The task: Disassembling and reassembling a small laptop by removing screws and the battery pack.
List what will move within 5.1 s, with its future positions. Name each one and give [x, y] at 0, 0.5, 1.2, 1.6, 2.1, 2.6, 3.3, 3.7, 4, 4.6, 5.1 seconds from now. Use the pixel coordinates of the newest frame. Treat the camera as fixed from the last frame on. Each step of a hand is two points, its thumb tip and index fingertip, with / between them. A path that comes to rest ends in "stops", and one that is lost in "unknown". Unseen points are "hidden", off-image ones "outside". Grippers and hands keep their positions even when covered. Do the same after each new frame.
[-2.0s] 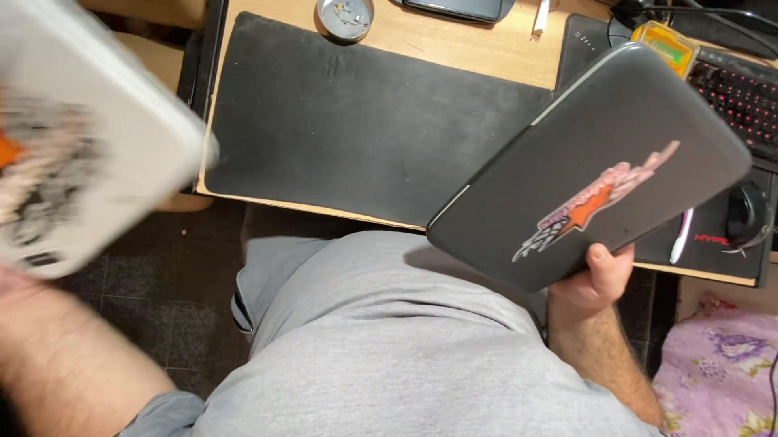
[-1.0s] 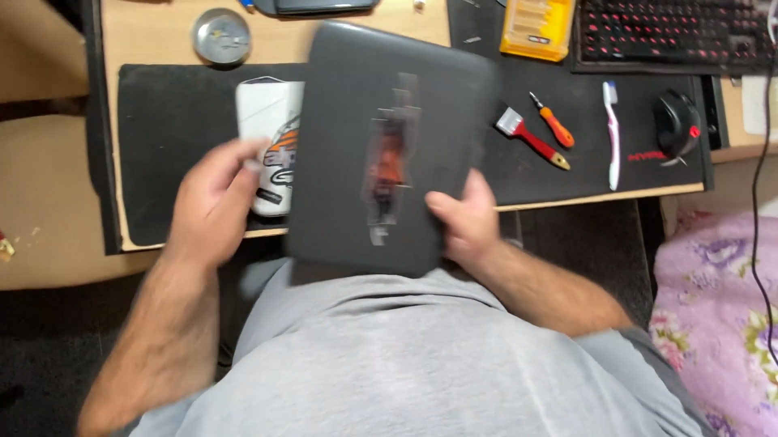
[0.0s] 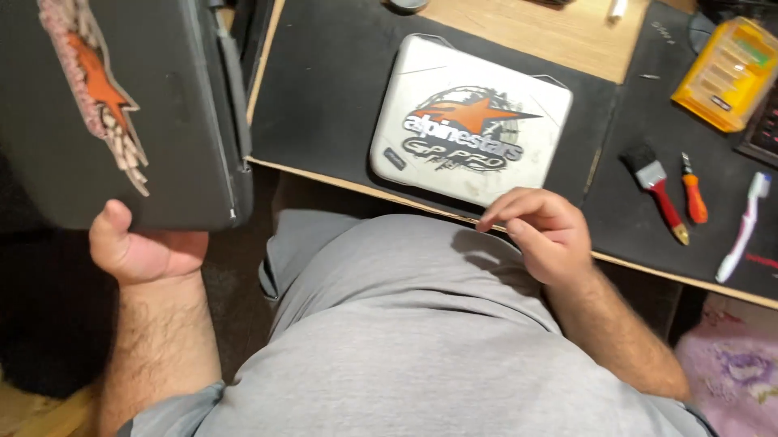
white laptop with Alpinestars sticker: [472, 124] [472, 124] [460, 125] [444, 144] [297, 93] [254, 15] [301, 17] stops
dark gray small laptop: [109, 97] [350, 124] [604, 183] [575, 162] [560, 148] [566, 149] [575, 159] [577, 152] [575, 168] [527, 133] [527, 122]
orange-handled screwdriver: [693, 194] [693, 194] [693, 194] [693, 194] [693, 194] [693, 194] [693, 194] [693, 194] [693, 194] [693, 194] [678, 181]
black laptop battery pack: hidden hidden hidden hidden hidden hidden hidden hidden hidden [527, 83] [562, 95]
left hand: [117, 205]/[125, 131] [290, 227]/[297, 189] [424, 137]/[380, 67] [428, 142]/[391, 97] [249, 118]/[228, 92] [227, 53]/[205, 35] [270, 110]/[231, 96] [442, 225]/[502, 190] [474, 218]/[499, 180] [438, 126]/[436, 122] [436, 142]/[418, 91]
right hand: [508, 224]/[503, 219] [509, 243]/[493, 184] [647, 218]/[656, 205] [615, 193]/[621, 181] [606, 185]/[609, 162] [609, 193]/[610, 157] [624, 189]/[636, 154] [615, 183]/[618, 154] [607, 219]/[632, 178] [584, 190]/[605, 165] [673, 191]/[685, 180]

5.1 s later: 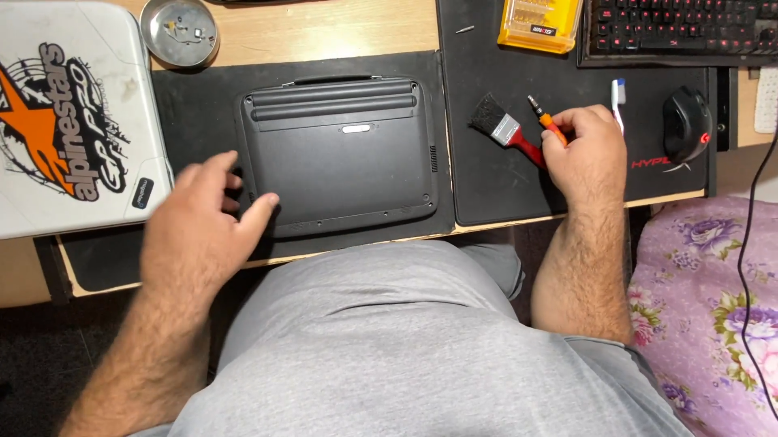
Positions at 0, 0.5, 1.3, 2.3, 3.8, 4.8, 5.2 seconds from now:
orange-handled screwdriver: [550, 124] outside outside [379, 98] outside outside outside
black laptop battery pack: [332, 102] [332, 102] [332, 102] [346, 119] [334, 41] [306, 47] [306, 47]
left hand: [272, 201]/[232, 153] [369, 135]/[366, 81] [362, 149]/[354, 105] [349, 142]/[331, 97] [323, 82]/[318, 20] [354, 110]/[356, 94] [361, 115]/[365, 101]
right hand: [550, 134]/[556, 120] outside outside [367, 146]/[382, 92] outside outside outside

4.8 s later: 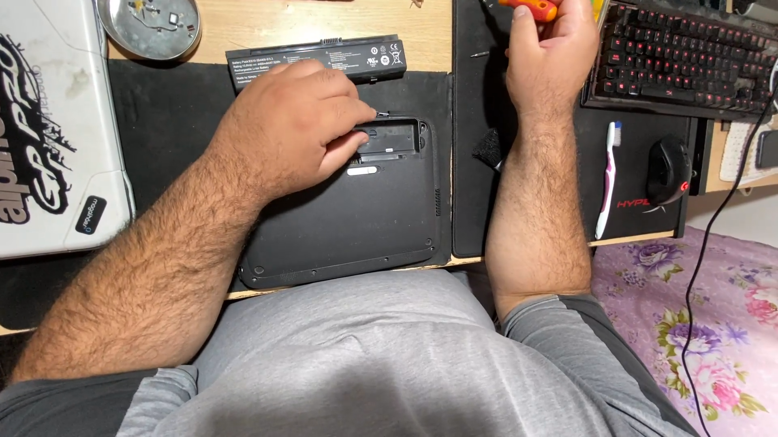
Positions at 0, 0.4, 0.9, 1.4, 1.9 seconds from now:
orange-handled screwdriver: [530, 6] [527, 8] [454, 75] [437, 85] [439, 107]
left hand: [362, 137]/[367, 120] [374, 147]/[381, 133] [364, 111]/[369, 57] [368, 103]/[370, 96] [364, 117]/[367, 121]
right hand: [525, 9]/[533, 4] [521, 9]/[528, 9] [475, 73]/[479, 59] [454, 82]/[456, 71] [454, 108]/[460, 92]

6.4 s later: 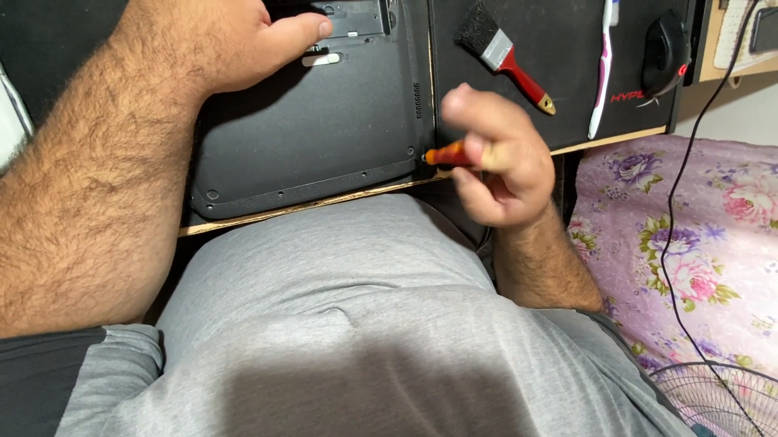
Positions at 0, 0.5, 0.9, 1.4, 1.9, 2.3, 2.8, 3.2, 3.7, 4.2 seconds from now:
orange-handled screwdriver: [450, 154] [454, 151] [449, 160] [454, 159] [451, 160] [452, 164] [452, 167] [449, 168] [445, 171] [452, 165]
right hand: [458, 170]/[464, 151] [443, 174]/[477, 137] [460, 176]/[467, 160] [444, 157]/[484, 171] [447, 177]/[472, 164] [458, 171]/[469, 170] [441, 169]/[474, 171] [443, 170]/[473, 184] [448, 177]/[465, 185] [447, 173]/[477, 182]

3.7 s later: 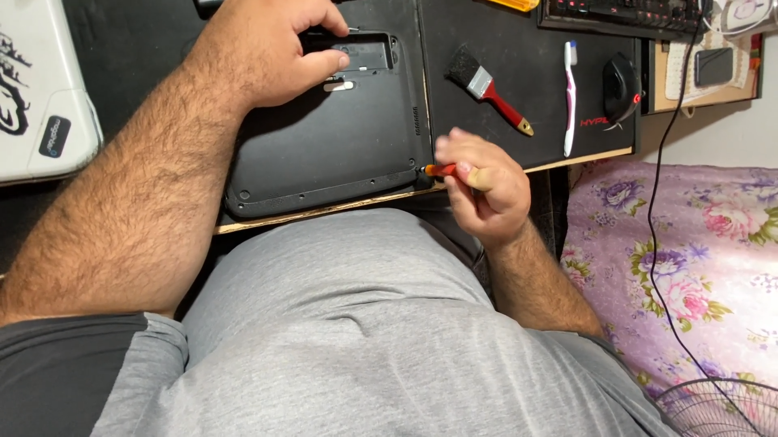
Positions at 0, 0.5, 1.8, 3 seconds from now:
right hand: [448, 176]/[462, 180] [447, 174]/[472, 181] [438, 171]/[469, 173] [500, 102]/[507, 88]

